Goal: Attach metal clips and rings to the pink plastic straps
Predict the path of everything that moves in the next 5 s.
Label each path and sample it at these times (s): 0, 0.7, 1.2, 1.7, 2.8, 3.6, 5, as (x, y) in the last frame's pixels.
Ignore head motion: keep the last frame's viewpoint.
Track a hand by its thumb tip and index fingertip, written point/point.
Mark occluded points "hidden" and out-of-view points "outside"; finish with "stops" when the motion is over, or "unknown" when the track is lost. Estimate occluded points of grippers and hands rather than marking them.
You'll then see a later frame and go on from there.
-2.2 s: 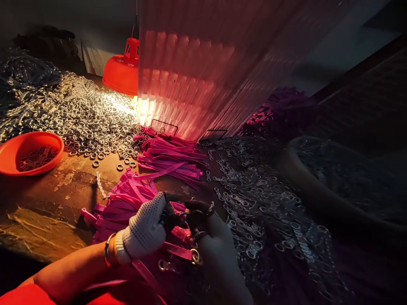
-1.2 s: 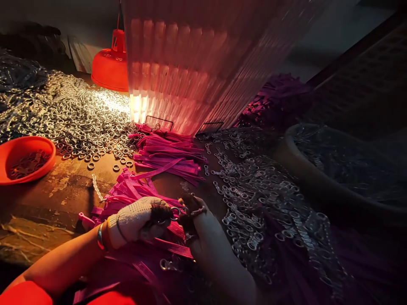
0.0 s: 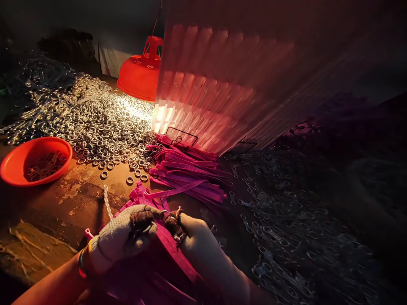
pink plastic strap: (175, 251) (183, 260) hidden hidden hidden hidden hidden
pink plastic strap: (175, 191) (172, 188) (175, 255) (218, 294) (222, 243) hidden hidden
metal clip with ring: hidden hidden hidden hidden hidden (248, 225) (220, 268)
left hand: (150, 214)/(157, 213) (161, 210)/(166, 216) (220, 251)/(222, 259) (248, 279)/(231, 292) (222, 277)/(218, 288) (194, 219)/(201, 246) (224, 275)/(211, 275)
right hand: (169, 220)/(168, 230) (205, 205)/(198, 204) (204, 281)/(179, 252) unknown

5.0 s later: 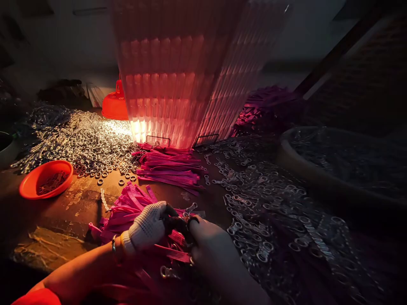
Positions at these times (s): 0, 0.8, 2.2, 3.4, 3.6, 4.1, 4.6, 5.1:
pink plastic strap: hidden (161, 178) (164, 221) (177, 199) (170, 197) (164, 196) hidden hidden
left hand: (182, 219)/(178, 225) (151, 181)/(150, 185) (168, 205)/(169, 205) (179, 226)/(181, 228) (177, 215)/(178, 223) (161, 224)/(169, 230) (158, 188)/(163, 200) (184, 206)/(187, 206)
right hand: (197, 238)/(187, 235) (187, 206)/(181, 209) (192, 225)/(179, 217) (195, 230)/(185, 222) (200, 237)/(185, 221) (189, 237)/(186, 237) (245, 217)/(239, 215) (237, 212)/(227, 204)

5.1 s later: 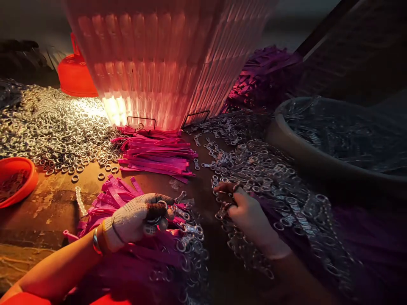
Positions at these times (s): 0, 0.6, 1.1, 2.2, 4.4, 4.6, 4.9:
metal clip with ring: (221, 195) (175, 217) (170, 217) hidden hidden hidden hidden
metal clip with ring: hidden hidden hidden hidden hidden (166, 211) (164, 225)
left hand: (170, 209)/(173, 204) (169, 218)/(170, 221) (163, 227)/(163, 228) (175, 186)/(167, 195) (155, 210)/(159, 210) (160, 213)/(162, 224) (165, 217)/(160, 237)
right hand: (225, 199)/(216, 191) (183, 228)/(173, 212) (185, 238)/(175, 237) (192, 212)/(180, 205) unknown

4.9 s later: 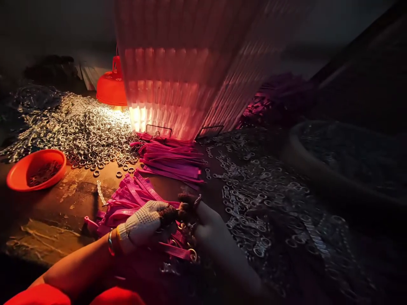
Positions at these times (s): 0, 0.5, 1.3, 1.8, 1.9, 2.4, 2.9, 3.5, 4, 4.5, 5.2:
pink plastic strap: hidden hidden hidden (162, 172) (162, 171) (163, 166) (188, 195) (176, 189) (170, 203) hidden hidden
metal clip with ring: hidden hidden hidden hidden hidden hidden hidden hidden hidden (233, 209) (187, 214)
left hand: (182, 209)/(175, 227) (185, 213)/(171, 233) (177, 210)/(169, 220) (145, 159)/(145, 158) (146, 156)/(143, 155) (139, 148)/(143, 148) (181, 212)/(172, 222) (176, 217)/(178, 223) (164, 213)/(170, 219) (164, 191)/(171, 203) (185, 215)/(176, 228)
right hand: (181, 214)/(175, 198) (189, 227)/(172, 205) (186, 232)/(181, 228) (186, 203)/(178, 205) (188, 204)/(180, 206) (211, 209)/(197, 202) (198, 222)/(191, 222) (198, 229)/(188, 220) (195, 236)/(193, 233) (241, 214)/(236, 212) (195, 228)/(184, 208)

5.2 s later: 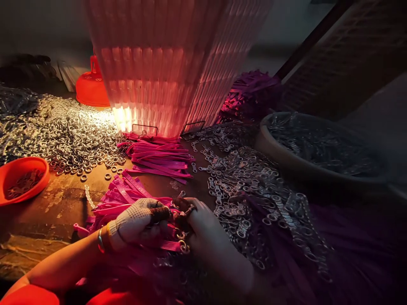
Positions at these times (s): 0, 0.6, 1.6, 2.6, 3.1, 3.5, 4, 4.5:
pink plastic strap: hidden hidden (166, 163) (165, 186) (162, 189) (160, 188) (152, 189) hidden
left hand: (173, 210)/(166, 224) (173, 212)/(166, 228) (193, 171)/(190, 170) (169, 202)/(161, 216) (154, 218)/(160, 222) (156, 216)/(163, 218) (153, 225)/(162, 229) (136, 203)/(139, 201)
right hand: (184, 221)/(173, 204) (187, 229)/(178, 224) (216, 192)/(208, 190) (180, 218)/(175, 217) (180, 215)/(174, 222) (184, 218)/(172, 208) (179, 230)/(177, 229) (206, 205)/(203, 207)

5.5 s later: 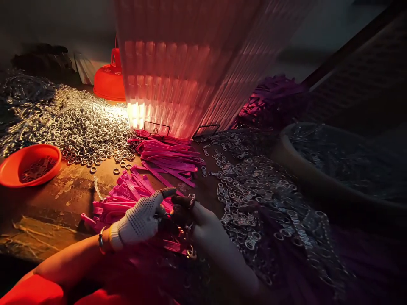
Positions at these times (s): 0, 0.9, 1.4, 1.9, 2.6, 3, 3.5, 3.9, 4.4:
pink plastic strap: hidden hidden hidden (161, 168) (155, 158) (162, 179) (166, 182) (164, 181) (162, 182)
metal clip with ring: (176, 202) (172, 218) hidden hidden hidden hidden hidden hidden hidden
left hand: (166, 221)/(174, 190) (163, 227)/(163, 226) (161, 190)/(163, 195) (149, 164)/(147, 159) (133, 140)/(134, 138) (176, 203)/(181, 199) (181, 199)/(168, 209) (173, 211)/(173, 217) (162, 219)/(166, 225)
right hand: (178, 219)/(168, 201) (188, 234)/(179, 232) (175, 209)/(173, 218) (202, 195)/(192, 195) (218, 198)/(207, 199) (198, 215)/(185, 206) (185, 218)/(180, 217) (189, 218)/(182, 218) (188, 228)/(183, 226)

